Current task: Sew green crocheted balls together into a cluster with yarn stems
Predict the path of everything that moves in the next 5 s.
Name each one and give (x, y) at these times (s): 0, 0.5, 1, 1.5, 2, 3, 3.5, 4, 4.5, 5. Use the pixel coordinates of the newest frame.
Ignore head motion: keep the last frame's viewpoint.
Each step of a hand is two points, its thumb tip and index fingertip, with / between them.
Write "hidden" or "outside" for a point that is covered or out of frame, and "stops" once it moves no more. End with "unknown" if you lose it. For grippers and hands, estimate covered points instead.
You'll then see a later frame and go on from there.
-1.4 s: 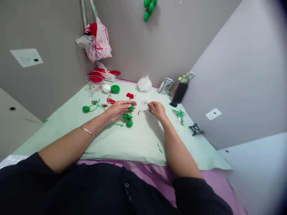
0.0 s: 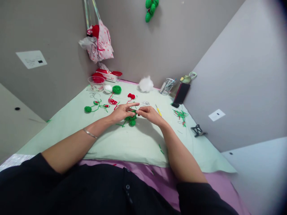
small red and green crocheted piece with yarn tail: (96, 103) (96, 103) (96, 103) (96, 103) (96, 103) (96, 103) (96, 103) (97, 102) (137, 97) (139, 97)
orange thread snips: (138, 113) (155, 107) stops
metal sewing needle: hidden hidden hidden hidden (140, 105) (141, 104) (144, 103) (143, 98) hidden hidden
left hand: (136, 115)/(140, 105) (135, 112)/(136, 103) (134, 106)/(136, 98) (132, 105)/(133, 97) (126, 98)/(127, 90) (132, 101)/(136, 99) (120, 93)/(121, 94) (99, 98)/(96, 100) (140, 90)/(138, 93) (139, 89)/(136, 96)
right hand: (137, 110)/(140, 116) (147, 111)/(146, 112) (147, 111)/(144, 111) (143, 106)/(144, 106) (140, 105)/(140, 105) (140, 107)/(140, 106) (143, 105)/(143, 105) (143, 100)/(143, 102) (137, 91)/(136, 94) (142, 92)/(141, 95)

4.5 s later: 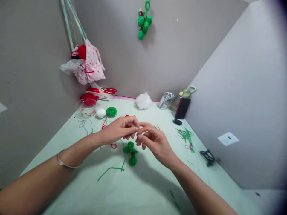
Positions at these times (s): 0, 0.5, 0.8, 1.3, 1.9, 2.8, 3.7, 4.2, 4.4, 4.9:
small red and green crocheted piece with yarn tail: (137, 133) (138, 128) (137, 126) (133, 122) (135, 127) (134, 127) (134, 128) (134, 129) stops
metal sewing needle: hidden hidden hidden (137, 120) (140, 122) (136, 124) (135, 124) (135, 125) (135, 125) (135, 128)
left hand: (140, 129)/(138, 131) (138, 122)/(135, 130) (137, 122)/(134, 131) (134, 118)/(136, 126) (132, 126)/(139, 128) (131, 127)/(138, 122) (131, 128)/(138, 123) (130, 131)/(137, 125) (130, 132)/(136, 126) (130, 133)/(136, 129)
right hand: (138, 135)/(137, 137) (142, 125)/(142, 128) (138, 122)/(138, 125) (135, 123)/(135, 127) (140, 120)/(141, 122) (134, 125)/(132, 128) (134, 124)/(133, 129) (135, 125)/(133, 130) (135, 126)/(134, 130) (135, 128)/(135, 132)

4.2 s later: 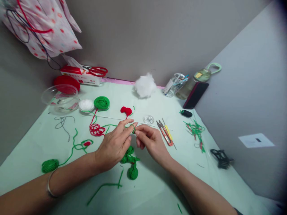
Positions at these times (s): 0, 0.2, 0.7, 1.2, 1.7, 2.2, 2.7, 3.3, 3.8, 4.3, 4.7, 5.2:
metal sewing needle: (135, 127) (135, 127) (135, 130) (135, 127) (132, 132) (132, 132) (134, 131) (134, 131) (134, 129) (134, 133) (135, 132) (136, 129)
left hand: (128, 135)/(137, 125) (128, 136)/(137, 126) (128, 136)/(136, 128) (127, 133)/(136, 130) (132, 131)/(129, 130) (130, 131)/(128, 134) (129, 131)/(126, 133) (133, 132)/(130, 136) (129, 125)/(130, 130) (136, 136)/(132, 132) (133, 131)/(131, 132) (129, 130)/(132, 135)
right hand: (135, 130)/(132, 134) (135, 130)/(133, 134) (135, 131)/(135, 136) (135, 129)/(136, 134) (133, 134)/(132, 137) (135, 135)/(133, 136) (137, 133)/(134, 135) (137, 133)/(134, 134) (137, 131)/(136, 134) (138, 131)/(137, 134) (137, 134)/(135, 135) (140, 130)/(138, 133)

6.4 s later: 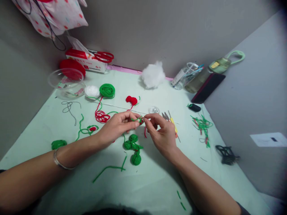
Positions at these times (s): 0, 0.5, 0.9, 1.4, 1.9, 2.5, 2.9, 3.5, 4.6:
small red and green crocheted piece with yarn tail: (141, 121) (136, 118) (134, 114) (145, 116) (147, 114) (149, 116) (173, 103) (155, 114) (145, 118)
metal sewing needle: (140, 119) (133, 113) (132, 111) (134, 109) (136, 112) hidden hidden hidden (144, 115)
left hand: (141, 124)/(135, 126) (133, 111)/(130, 114) (130, 110)/(129, 111) (129, 104)/(127, 106) (127, 103)/(125, 105) (139, 123)/(136, 131) (134, 122)/(131, 128) (145, 130)/(148, 112) (136, 123)/(147, 118)
right hand: (146, 119)/(144, 121) (141, 123)/(138, 126) (142, 137)/(141, 141) (143, 120)/(145, 123) (147, 119)/(147, 123) (153, 115)/(153, 120) (175, 102)/(176, 108) (159, 114)/(160, 120) (146, 120)/(145, 123)

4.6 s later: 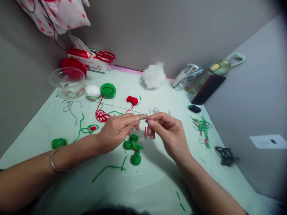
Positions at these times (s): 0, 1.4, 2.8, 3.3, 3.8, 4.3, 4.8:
small red and green crocheted piece with yarn tail: (146, 118) (141, 121) (139, 119) (133, 117) (137, 120) (138, 124) (136, 121)
metal sewing needle: (146, 115) (144, 119) (141, 122) (142, 118) (139, 121) (139, 118) (140, 119)
left hand: (137, 122)/(148, 118) (137, 125)/(147, 117) (133, 125)/(143, 118) (135, 119)/(139, 117) (139, 118)/(136, 122) (135, 118)/(132, 120) (136, 114)/(133, 117)
right hand: (148, 120)/(147, 123) (144, 125)/(140, 127) (142, 120)/(139, 123) (144, 119)/(143, 122) (141, 124)/(137, 125) (144, 123)/(140, 123) (144, 121)/(141, 123)

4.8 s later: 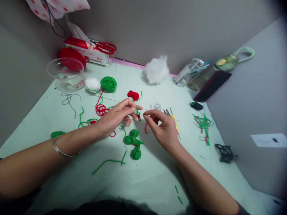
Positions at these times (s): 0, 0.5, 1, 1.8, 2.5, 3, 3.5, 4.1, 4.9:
green crocheted ball cluster: (134, 143) (134, 143) (134, 143) (135, 119) (136, 122) (145, 119) (148, 123) (146, 120) (144, 120)
small red and green crocheted piece with yarn tail: (138, 115) (143, 118) (146, 125) (148, 121) (150, 120) (152, 118) (156, 117) (156, 114) (161, 113)
metal sewing needle: (142, 113) (152, 112) (158, 108) hidden hidden hidden hidden hidden (182, 104)
left hand: (138, 108)/(134, 111) (143, 114)/(141, 120) (133, 143)/(139, 138) (141, 104)/(137, 107) (137, 101)/(140, 105) (139, 105)/(137, 109) (148, 121)/(147, 120) (147, 117)/(145, 120) (145, 117)/(143, 118)
right hand: (146, 116)/(143, 117) (153, 111)/(155, 112) (159, 107)/(160, 110) (134, 126)/(140, 119) (134, 126)/(135, 126) (153, 113)/(150, 118) (158, 111)/(156, 117) (159, 110)/(156, 113) (187, 98)/(185, 98)

